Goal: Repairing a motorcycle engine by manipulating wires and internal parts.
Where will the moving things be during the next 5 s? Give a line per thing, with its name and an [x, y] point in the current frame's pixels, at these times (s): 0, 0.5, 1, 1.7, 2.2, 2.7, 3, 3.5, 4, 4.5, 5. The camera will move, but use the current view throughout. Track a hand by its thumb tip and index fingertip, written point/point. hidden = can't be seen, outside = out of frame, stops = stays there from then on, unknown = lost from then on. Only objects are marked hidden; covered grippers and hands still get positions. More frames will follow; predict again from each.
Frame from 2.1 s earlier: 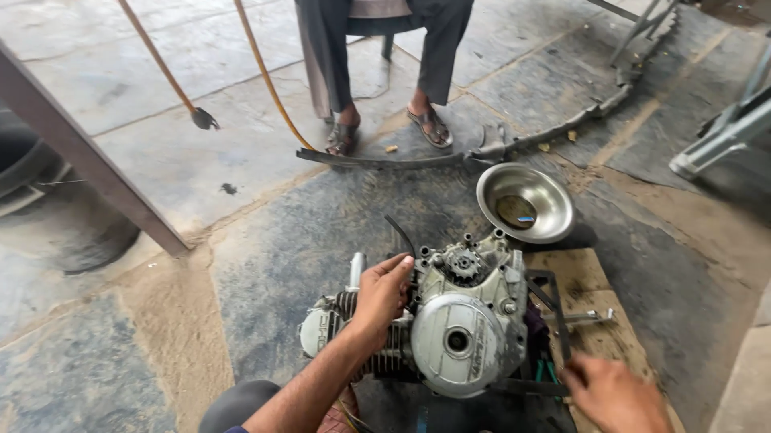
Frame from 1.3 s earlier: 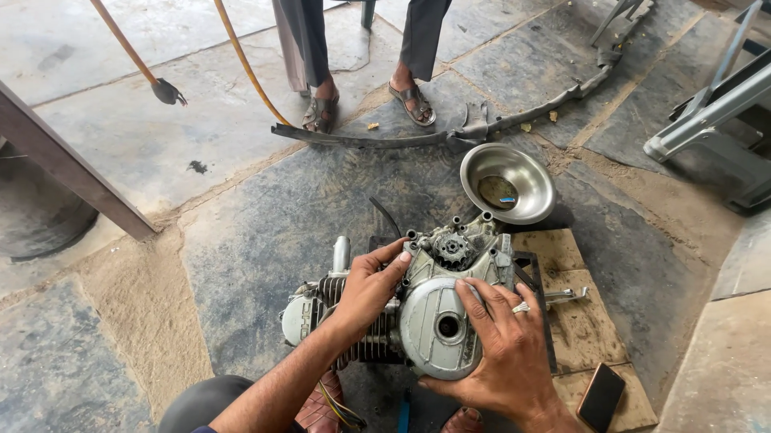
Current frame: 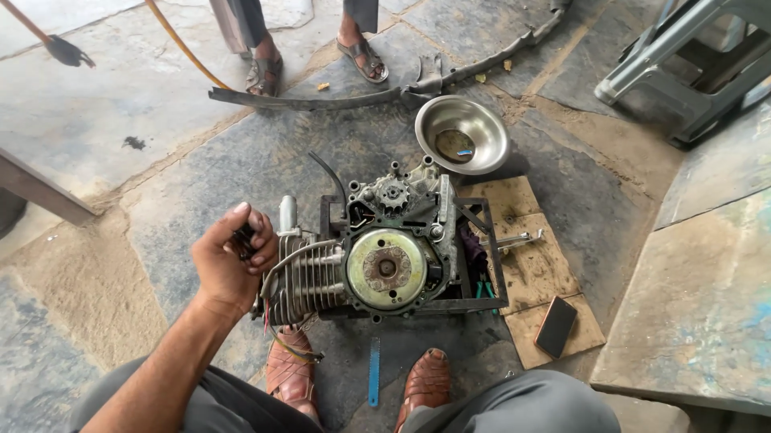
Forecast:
small dark metal parts: [245, 238] [233, 235] [263, 234] hidden hidden [252, 240] [251, 241] [252, 241] [260, 243] [265, 245] hidden
left hand: [239, 208]/[251, 227] [231, 199]/[234, 224] [268, 204]/[261, 229] [262, 208]/[257, 226] [258, 208]/[249, 230] [260, 211]/[253, 231] [258, 213]/[253, 232] [259, 211]/[255, 231] [269, 214]/[262, 234] [276, 217]/[270, 236] [321, 240]/[323, 240]

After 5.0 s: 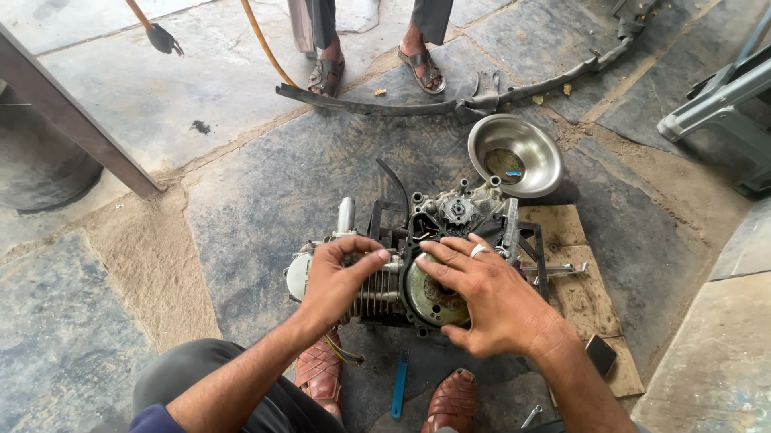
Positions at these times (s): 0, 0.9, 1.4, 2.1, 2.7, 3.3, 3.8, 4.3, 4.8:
left hand: [384, 255]/[384, 255] [419, 304]/[407, 263] [411, 292]/[407, 280] [423, 297]/[405, 277] [433, 312]/[414, 290] [394, 271]/[403, 286] [385, 264]/[398, 278] [376, 255]/[394, 269] [307, 217]/[331, 226]
right hand: [447, 335]/[415, 255] [429, 338]/[443, 235] [432, 328]/[438, 242] [457, 330]/[415, 260] [480, 329]/[414, 287] [438, 340]/[456, 268] [438, 314]/[406, 315] [457, 347]/[418, 251] [463, 339]/[404, 261]

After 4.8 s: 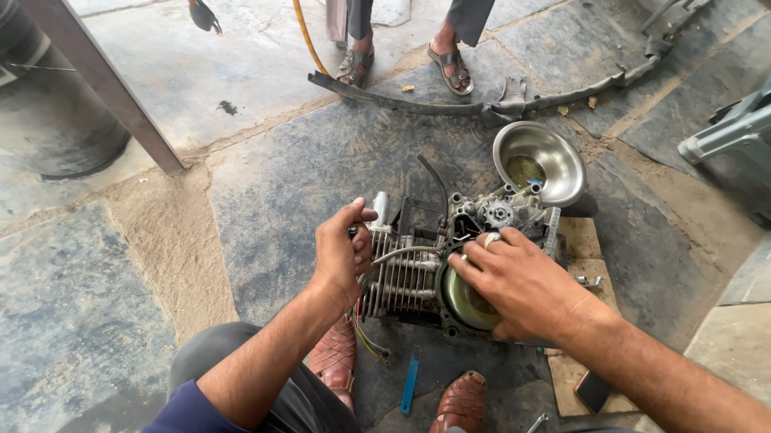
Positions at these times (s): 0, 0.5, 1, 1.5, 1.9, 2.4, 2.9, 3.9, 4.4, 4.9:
left hand: [355, 204]/[375, 215] [431, 235]/[420, 232] [435, 251]/[404, 244] [422, 258]/[399, 252] [427, 255]/[400, 251] stops
right hand: [502, 339]/[448, 256] [492, 345]/[461, 248] [498, 345]/[450, 254] [492, 314]/[443, 270] [490, 297]/[453, 259] [488, 292]/[454, 263] [475, 342]/[479, 251] [463, 329]/[496, 246] [475, 330]/[490, 246] [483, 289]/[465, 249]

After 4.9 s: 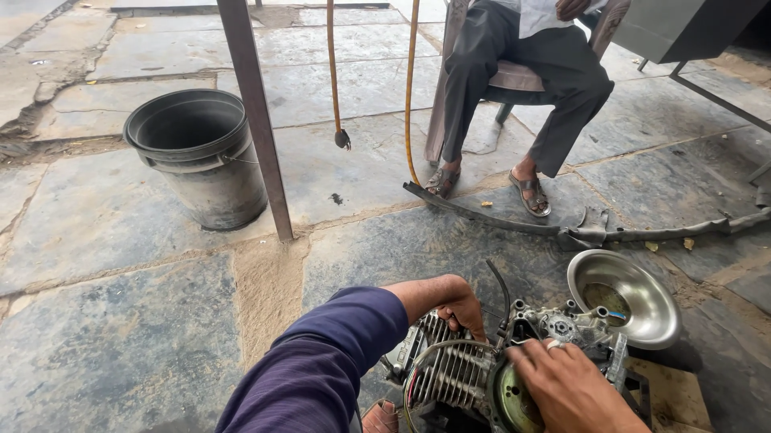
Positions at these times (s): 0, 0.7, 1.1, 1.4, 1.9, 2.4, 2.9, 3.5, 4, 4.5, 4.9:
right hand: [534, 393]/[518, 347] [511, 355]/[534, 353] [528, 350]/[538, 354] [529, 351]/[541, 354] [523, 346]/[538, 353] [493, 388]/[498, 370] [495, 353]/[517, 354] [489, 398]/[496, 382] [488, 384]/[502, 363] [495, 352]/[523, 351] [492, 380]/[507, 360]

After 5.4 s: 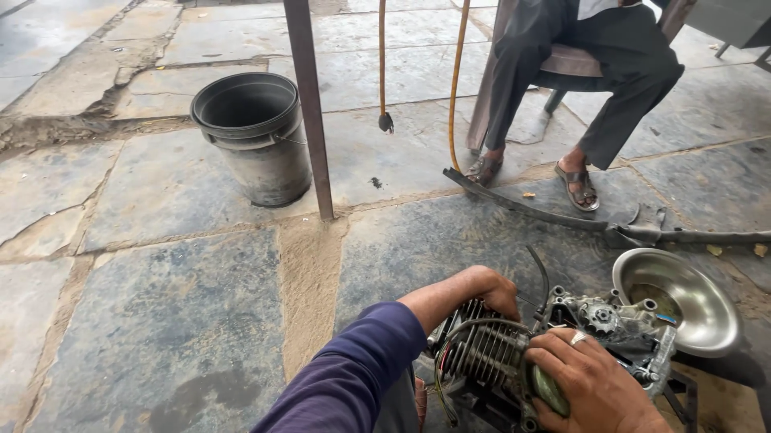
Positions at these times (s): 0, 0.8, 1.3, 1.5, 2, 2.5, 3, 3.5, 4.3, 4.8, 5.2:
round brass-coloured flywheel rotor: [569, 381] [576, 377] [574, 366] [569, 368] [583, 371] [582, 375] [573, 363] [575, 380] [569, 379] [577, 377] [574, 375]
right hand: [540, 402]/[527, 351] [541, 406]/[532, 345] [518, 350]/[561, 325] [525, 375]/[539, 331] [522, 358]/[566, 326] [536, 387]/[547, 345] [518, 337]/[569, 324] [539, 403]/[533, 342] [534, 402]/[531, 349] [532, 359]/[568, 335] [519, 377]/[557, 327]

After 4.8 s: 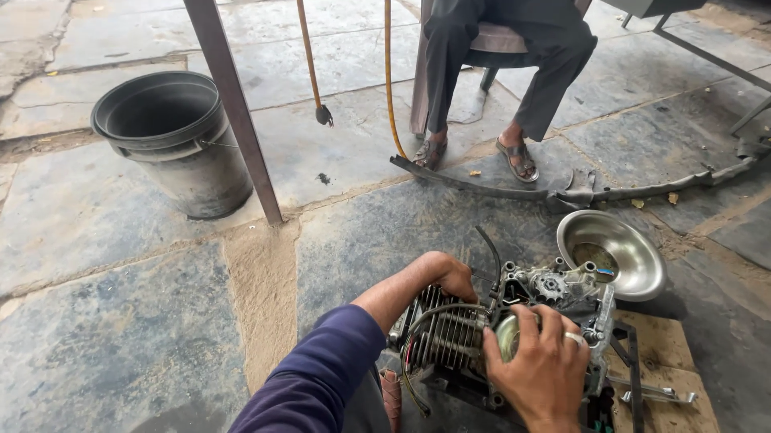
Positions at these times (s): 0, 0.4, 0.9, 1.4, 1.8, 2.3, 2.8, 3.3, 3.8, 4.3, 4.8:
right hand: [489, 335]/[519, 308] [479, 355]/[509, 302] [485, 351]/[498, 312] [490, 366]/[487, 323] [488, 352]/[494, 312] [474, 316]/[531, 291] [486, 340]/[501, 311] [500, 375]/[491, 334] [509, 392]/[491, 357] [521, 399]/[500, 367] [508, 385]/[493, 335]

